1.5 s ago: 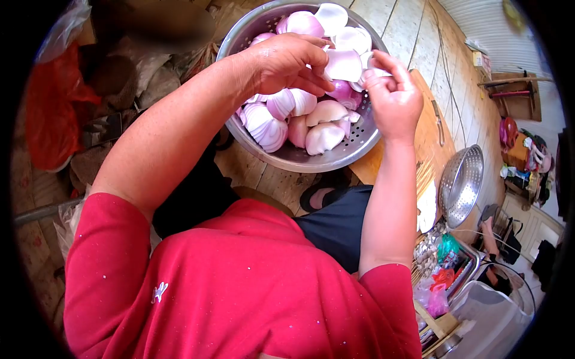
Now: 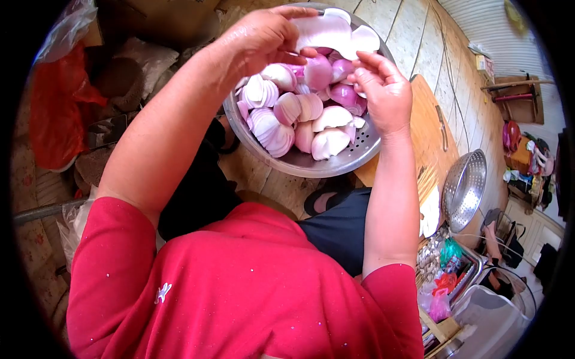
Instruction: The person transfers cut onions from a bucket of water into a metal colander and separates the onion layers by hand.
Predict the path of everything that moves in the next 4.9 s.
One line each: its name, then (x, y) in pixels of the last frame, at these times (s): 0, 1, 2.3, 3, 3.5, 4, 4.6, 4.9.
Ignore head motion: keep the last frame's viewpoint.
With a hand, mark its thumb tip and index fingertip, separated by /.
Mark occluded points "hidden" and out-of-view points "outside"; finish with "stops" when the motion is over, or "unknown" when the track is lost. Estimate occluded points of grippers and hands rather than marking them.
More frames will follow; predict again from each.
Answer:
large curved onion layer: (319, 32) (261, 44) stops
pale onion wedge: (332, 118) (362, 106) (367, 93) (368, 109) (369, 114) (366, 109) (367, 89) (377, 100)
left hand: (293, 41)/(316, 16) (340, 118)/(355, 78) (362, 108)/(364, 74) (362, 113)/(370, 96) (365, 120)/(367, 109) (365, 100)/(360, 108) (361, 90)/(362, 84) (361, 104)/(370, 79)
right hand: (356, 72)/(356, 56) (372, 108)/(363, 102) (381, 107)/(378, 90) (382, 107)/(387, 100) (383, 110)/(386, 107) (380, 109)/(383, 108) (385, 115)/(390, 111) (369, 124)/(373, 110)

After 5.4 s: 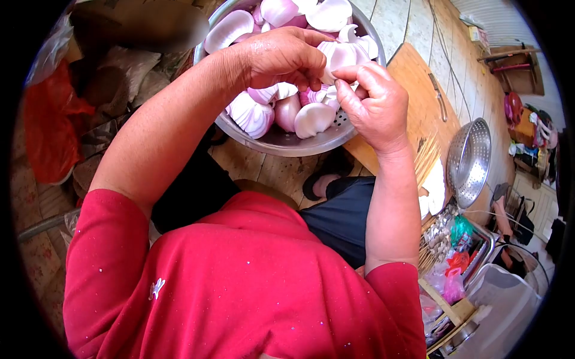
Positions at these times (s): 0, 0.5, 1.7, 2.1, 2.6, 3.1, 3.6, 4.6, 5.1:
pale onion wedge: (340, 60) (321, 62) (304, 35) (307, 38) (289, 26) (261, 26) (258, 26) (251, 27) (251, 27)
layered pink onion wedge: (286, 91) (286, 91) (286, 91) (286, 91) (286, 91) (286, 91) (287, 82) (339, 53) (339, 59)
rounded pink onion layer: hidden hidden hidden hidden outside (320, 6) (324, 11) stops
left hand: (324, 74)/(339, 52) (305, 68)/(310, 51) (288, 46)/(297, 37) (287, 55)/(304, 36) (271, 38)/(277, 22) (248, 28)/(250, 3) (274, 45)/(277, 32) (332, 74)/(340, 29) (331, 77)/(337, 36)
right hand: (342, 82)/(340, 73) (358, 42)/(361, 36) (329, 26)/(335, 12) (298, 65)/(294, 54) (332, 11)/(327, 5) (308, 16)/(307, 1) (278, 86)/(292, 67) (350, 58)/(343, 49) (345, 62)/(340, 54)

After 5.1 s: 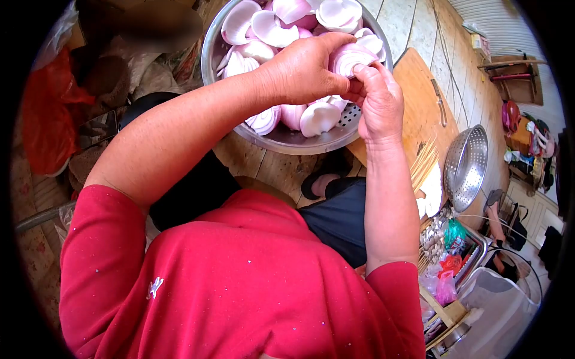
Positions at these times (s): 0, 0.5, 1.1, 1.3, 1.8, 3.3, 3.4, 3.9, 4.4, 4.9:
layered pink onion wedge: (352, 61) (347, 42) (351, 62) (321, 37) outside (287, 34) (290, 38) (294, 48) (303, 42) (285, 38)
small pink onion layer: hidden hidden hidden (353, 55) (338, 9) (331, 3) hidden hidden hidden hidden
thin pale onion layer: hidden hidden hidden hidden hidden (311, 19) (325, 9) (329, 5) (334, 9) (334, 9)
left hand: (344, 79)/(352, 39) (338, 50)/(349, 33) (340, 70)/(349, 47) (314, 44)/(319, 23) (283, 7)/outside (282, 36)/(293, 37) (280, 46)/(289, 45) (292, 55)/(295, 59) (290, 57)/(305, 41) (283, 49)/(299, 32)
right hand: (360, 65)/(354, 57) (370, 79)/(362, 61) (349, 79)/(353, 74) (359, 62)/(354, 61) (336, 24)/(346, 15) (325, 27)/(320, 22) (334, 17)/(328, 13) (305, 26)/(304, 10) (304, 68)/(299, 59) (318, 33)/(315, 28)

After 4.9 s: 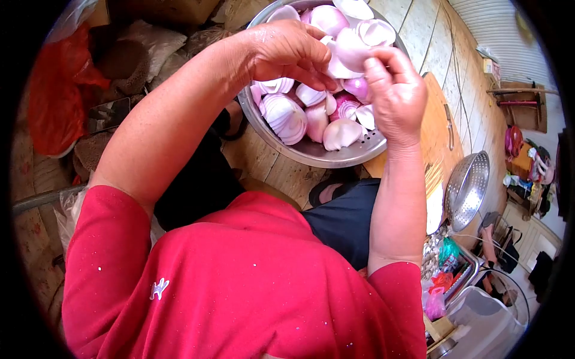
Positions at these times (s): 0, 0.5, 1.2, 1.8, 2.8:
layered pink onion wedge: (340, 61) (340, 100) (362, 69) (370, 69) (286, 24)
thin pale onion layer: (352, 49) (306, 20) (306, 20) (306, 20) hidden
left hand: (330, 69)/(341, 52) (320, 112)/(336, 89) (348, 80)/(353, 69) (360, 80)/(365, 70) (288, 15)/outside
right hand: (366, 61)/(363, 55) (328, 32)/(326, 14) (354, 94)/(352, 81) (374, 87)/(375, 78) (347, 55)/(349, 30)

